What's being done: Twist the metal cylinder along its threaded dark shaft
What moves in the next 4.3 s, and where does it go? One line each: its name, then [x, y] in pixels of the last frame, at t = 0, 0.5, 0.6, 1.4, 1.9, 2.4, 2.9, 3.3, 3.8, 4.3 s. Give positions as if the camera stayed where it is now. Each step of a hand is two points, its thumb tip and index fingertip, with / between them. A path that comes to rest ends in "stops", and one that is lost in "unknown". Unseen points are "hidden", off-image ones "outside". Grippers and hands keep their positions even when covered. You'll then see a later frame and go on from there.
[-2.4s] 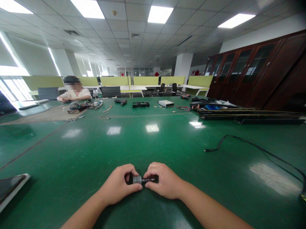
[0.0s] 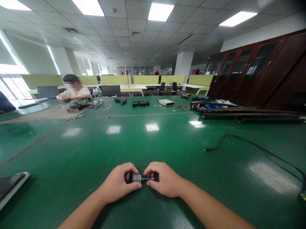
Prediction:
right hand: [150, 183]/[146, 179] [146, 183]/[143, 180] [146, 184]/[144, 180] [150, 184]/[148, 181] [155, 183]/[155, 181] [158, 180]/[157, 178] [153, 185]/[143, 174] [150, 184]/[145, 178] [148, 186]/[144, 180] [146, 185]/[144, 181]

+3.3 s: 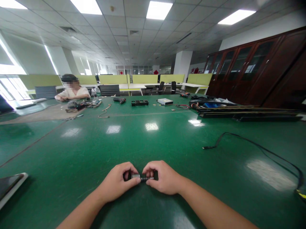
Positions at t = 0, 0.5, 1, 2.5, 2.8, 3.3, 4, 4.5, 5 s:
left hand: [140, 179]/[138, 179] [139, 186]/[138, 178] stops
right hand: [150, 182]/[144, 177] [148, 184]/[143, 179] [146, 183]/[143, 180] [155, 180]/[153, 178] [150, 181]/[141, 172] [148, 183]/[144, 178] [146, 184]/[143, 180] [148, 184]/[147, 180] [152, 184]/[151, 182]

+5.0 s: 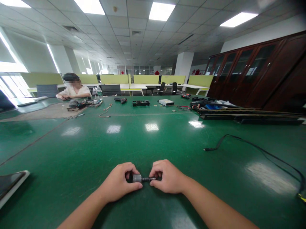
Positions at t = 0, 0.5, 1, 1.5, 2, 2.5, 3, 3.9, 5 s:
right hand: [153, 184]/[152, 182] [159, 180]/[158, 180] [151, 184]/[143, 171] [147, 183]/[145, 181] [148, 184]/[144, 179] [147, 185]/[144, 180] [148, 186]/[145, 181] [155, 184]/[156, 181] [154, 182]/[151, 178]

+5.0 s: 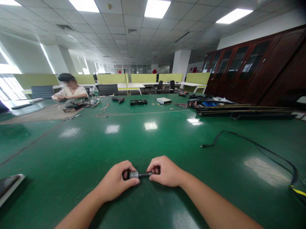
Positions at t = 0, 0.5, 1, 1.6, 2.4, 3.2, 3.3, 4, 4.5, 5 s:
right hand: [152, 180]/[148, 177] [146, 180]/[143, 177] [146, 184]/[142, 179] [143, 184]/[139, 178] [145, 186]/[144, 180] [155, 172]/[154, 169] [155, 173]/[154, 171] [148, 182]/[142, 174] [144, 184]/[142, 181] [145, 184]/[141, 179]

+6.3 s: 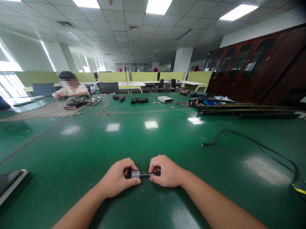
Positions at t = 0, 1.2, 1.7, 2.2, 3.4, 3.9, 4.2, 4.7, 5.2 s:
right hand: [152, 179]/[152, 178] [145, 193]/[141, 165] unknown

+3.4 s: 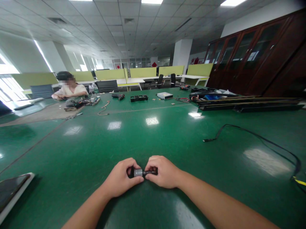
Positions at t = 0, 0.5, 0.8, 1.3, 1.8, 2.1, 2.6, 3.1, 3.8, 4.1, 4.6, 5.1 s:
right hand: [148, 177]/[147, 174] [148, 176]/[148, 175] [147, 176]/[147, 174] [148, 177]/[146, 174] [149, 177]/[148, 174] [148, 177]/[148, 174] [156, 175]/[155, 173] [150, 174]/[149, 171] [147, 175]/[145, 171] [148, 175]/[145, 170] [149, 174]/[145, 170] [148, 178]/[145, 171]

